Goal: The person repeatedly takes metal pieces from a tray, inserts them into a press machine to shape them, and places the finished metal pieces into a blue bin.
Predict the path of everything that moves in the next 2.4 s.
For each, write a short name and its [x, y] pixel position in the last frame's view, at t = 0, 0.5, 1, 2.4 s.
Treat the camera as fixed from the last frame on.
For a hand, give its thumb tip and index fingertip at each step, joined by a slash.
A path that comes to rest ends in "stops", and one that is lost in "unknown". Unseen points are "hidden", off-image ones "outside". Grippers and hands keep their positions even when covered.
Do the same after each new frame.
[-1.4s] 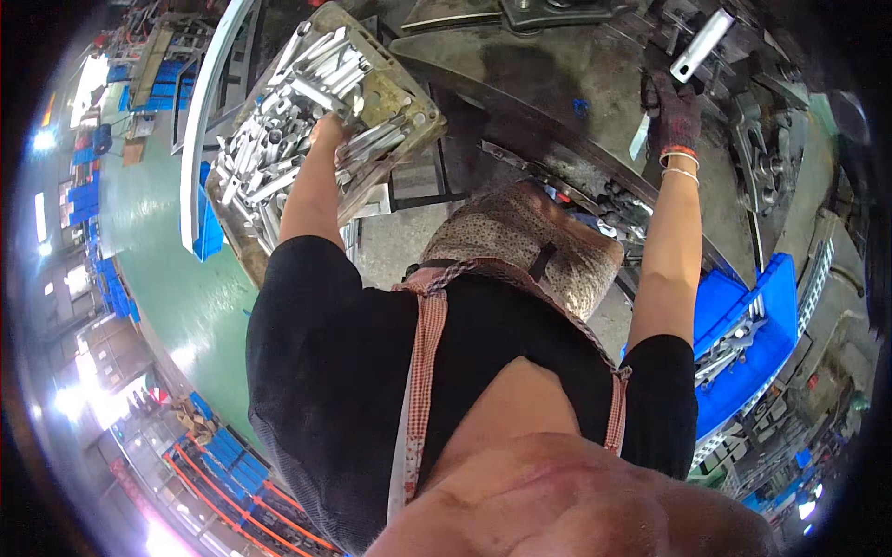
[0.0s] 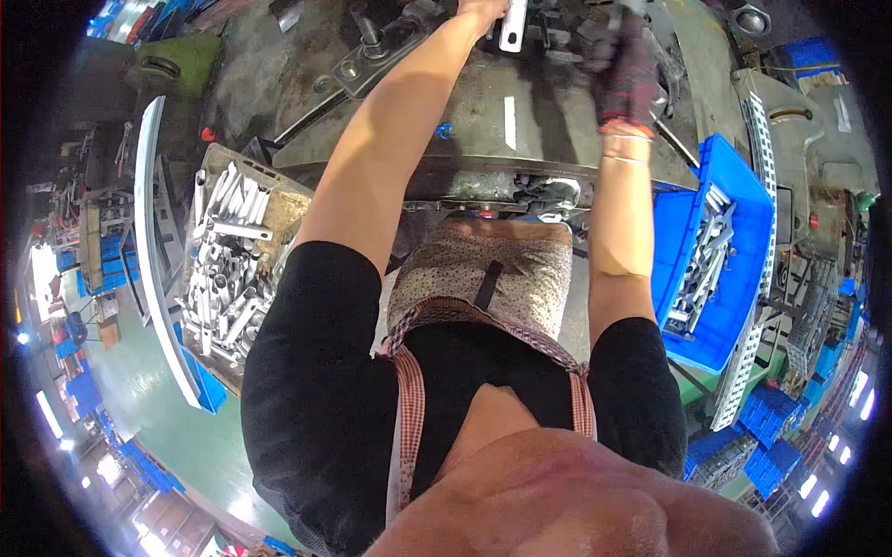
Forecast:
flat-ended silver metal tube: [514, 24] [500, 22] [508, 4] [525, 9]
left hand: outside outside outside [261, 245]/[250, 239]
right hand: [628, 24]/[612, 23] [513, 61]/[512, 42] [499, 32]/[494, 14] [502, 62]/[510, 56]

